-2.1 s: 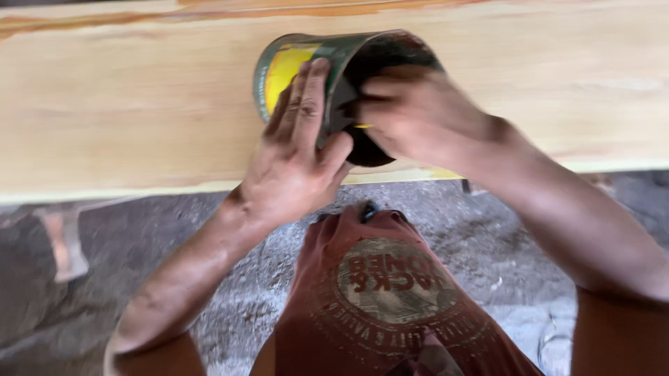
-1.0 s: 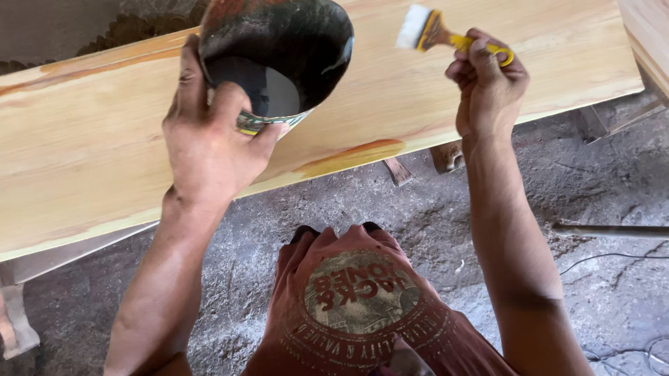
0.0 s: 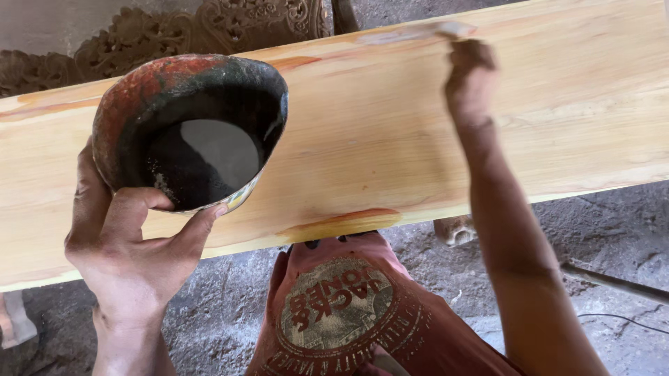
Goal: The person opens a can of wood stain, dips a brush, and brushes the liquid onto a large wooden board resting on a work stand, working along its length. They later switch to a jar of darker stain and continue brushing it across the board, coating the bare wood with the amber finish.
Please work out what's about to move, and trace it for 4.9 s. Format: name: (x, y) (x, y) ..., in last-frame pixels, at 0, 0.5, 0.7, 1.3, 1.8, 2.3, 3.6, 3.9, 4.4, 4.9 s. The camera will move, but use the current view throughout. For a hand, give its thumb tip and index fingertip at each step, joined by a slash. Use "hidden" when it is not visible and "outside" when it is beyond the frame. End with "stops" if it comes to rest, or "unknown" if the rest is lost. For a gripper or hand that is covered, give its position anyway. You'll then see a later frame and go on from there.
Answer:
green and yellow metal can: (191, 134) (229, 140) (218, 146) (217, 158) (338, 118) (383, 104) (239, 289) (277, 338) (306, 365) (357, 297)
yellow-handled paintbrush: (460, 42) (500, 31) (429, 38) (395, 55) (482, 37) (540, 18) (548, 191) (400, 338) (445, 295) (483, 260)
left hand: (214, 203)/(171, 201) (249, 207)/(210, 206) (244, 214)/(203, 216) (240, 221)/(205, 221) (338, 189)/(310, 179) (377, 176)/(356, 159) (258, 356)/(230, 368) outside outside (366, 341)/(339, 350)
right hand: (453, 55)/(445, 39) (492, 46)/(485, 37) (425, 58)/(419, 46) (398, 78)/(393, 62) (501, 51)/(492, 46) (560, 28)/(552, 20) (576, 210)/(568, 193) (431, 352)/(426, 348) (332, 332)/(325, 326) (496, 270)/(490, 267)

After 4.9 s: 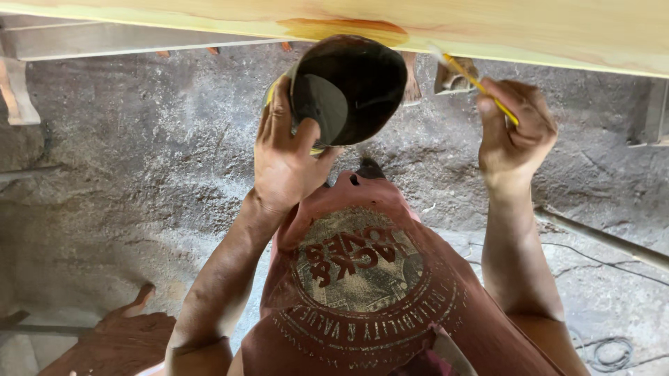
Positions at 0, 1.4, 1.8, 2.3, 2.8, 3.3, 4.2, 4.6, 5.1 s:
green and yellow metal can: (340, 94) (334, 108) (353, 107) (366, 107) (393, 105) (396, 101) (385, 104) stops
yellow-handled paintbrush: (474, 82) (521, 68) (476, 77) (468, 94) (459, 112) (564, 108) (543, 91) outside (659, 114)
left hand: (336, 144)/(309, 135) (330, 155)/(303, 144) (340, 153)/(317, 139) (359, 148)/(345, 142) (375, 160)/(357, 138) (372, 152)/(355, 131) (363, 154)/(347, 132) (361, 156)/(344, 131) (363, 158)/(342, 138)
right hand: (482, 97)/(478, 91) (535, 60)/(522, 65) (484, 79)/(478, 79) (378, 128)/(365, 120) (474, 109)/(468, 106) (563, 118)/(567, 110) (553, 96)/(542, 94) outside outside

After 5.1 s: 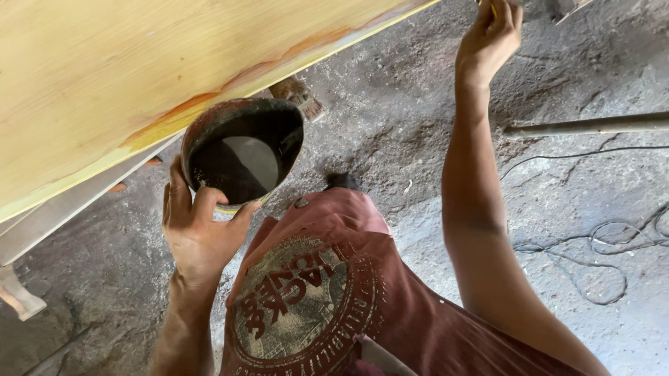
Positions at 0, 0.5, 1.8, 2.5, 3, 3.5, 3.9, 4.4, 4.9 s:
green and yellow metal can: (243, 154) (228, 167) (107, 282) (88, 286) (73, 287) (32, 302) (9, 309) (16, 280) (9, 268)
yellow-handled paintbrush: (494, 8) (485, 12) (179, 150) (279, 95) (165, 152) (151, 150) (49, 281) (53, 258) (123, 220)
left hand: (259, 201)/(220, 200) (247, 211)/(212, 211) (143, 304)/(106, 323) (123, 304)/(89, 323) (109, 306)/(72, 326) (66, 330)/(29, 343) (51, 327)/(15, 335) (55, 307)/(17, 310) (38, 299)/outside
right hand: outside (493, 2)/outside (186, 145)/(171, 147) (288, 96)/(283, 92) (185, 158)/(158, 154) (152, 154)/(136, 147) (65, 276)/(55, 283) (62, 259)/(56, 260) (131, 219)/(127, 214)

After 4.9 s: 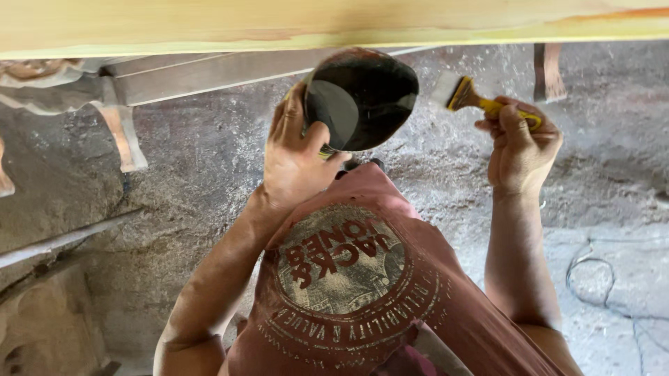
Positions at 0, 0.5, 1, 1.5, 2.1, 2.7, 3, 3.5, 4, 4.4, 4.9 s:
green and yellow metal can: (355, 102) (318, 117) (307, 120) (307, 123) (256, 139) (245, 136) (249, 135) (223, 150) (218, 147) (204, 153) (157, 185)
yellow-handled paintbrush: (486, 106) (415, 68) (455, 59) (549, 62) (315, 72) (341, 66) (490, 50) (284, 67) (472, 47) (338, 54) (219, 49)
left hand: (345, 152)/(320, 139) (316, 164)/(287, 150) (307, 167)/(279, 153) (307, 167)/(279, 155) (268, 176)/(239, 170) (255, 173)/(224, 167) (261, 170)/(228, 167) (240, 181)/(208, 182) (236, 181)/(205, 183) (228, 186)/(192, 191) (186, 214)/(150, 222)
right hand: (509, 107)/(503, 100) (423, 82)/(419, 73) (458, 73)/(452, 75) (541, 74)/(533, 76) (328, 80)/(320, 70) (357, 71)/(354, 66) (500, 45)/(495, 44) (300, 82)/(289, 70) (480, 51)/(470, 51) (346, 64)/(335, 56) (237, 64)/(224, 57)

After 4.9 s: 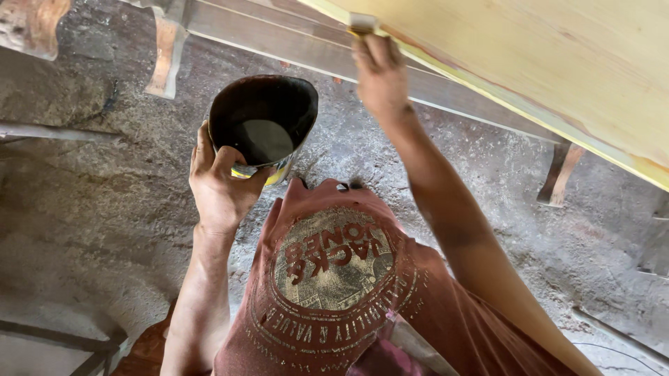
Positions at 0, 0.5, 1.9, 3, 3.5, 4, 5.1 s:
green and yellow metal can: (262, 127) (212, 123) (180, 34) (175, 12) (171, 18) (180, 25) (223, 40)
yellow-handled paintbrush: (360, 37) (375, 54) (212, 36) (319, 42) (365, 60) (236, 50) (340, 91)
left hand: (269, 168)/(241, 160) (222, 161)/(190, 155) (186, 90)/(157, 59) (164, 59)/(129, 31) (160, 62)/(127, 34) (175, 69)/(146, 46) (203, 84)/(174, 54)
right hand: (365, 57)/(360, 46) (380, 67)/(373, 57) (221, 51)/(218, 47) (318, 58)/(317, 51) (357, 68)/(356, 69) (249, 63)/(240, 56) (353, 103)/(351, 96)

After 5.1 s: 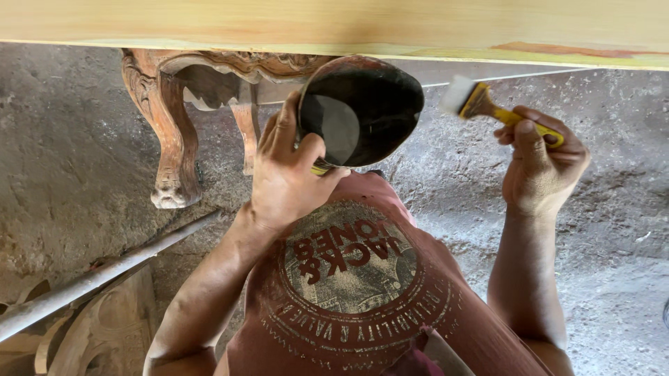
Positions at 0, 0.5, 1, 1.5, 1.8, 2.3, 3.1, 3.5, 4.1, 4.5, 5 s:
green and yellow metal can: (355, 113) (290, 125) (255, 130) (117, 100) (30, 100) (36, 107) (77, 133) (76, 142) (83, 152) (86, 153) (102, 155)
yellow-handled paintbrush: (500, 113) (374, 74) (488, 75) (334, 68) (356, 60) (330, 59) (285, 48) (240, 36) (212, 28) (191, 21) (432, 93)
left hand: (343, 166)/(314, 151) (299, 171)/(262, 161) (261, 166)/(234, 164) (145, 160)/(102, 168) (77, 171)/(20, 177) (64, 170)/(14, 169) (102, 176)/(62, 180) (99, 178)/(61, 187) (110, 187)/(64, 191) (115, 187)/(68, 191) (129, 186)/(83, 187)
right hand: (524, 122)/(520, 114) (380, 95)/(372, 81) (482, 93)/(477, 90) (340, 88)/(331, 70) (356, 77)/(351, 62) (338, 74)/(336, 64) (291, 62)/(281, 52) (245, 50)/(238, 38) (221, 41)/(211, 27) (201, 31)/(195, 20) (442, 108)/(438, 96)

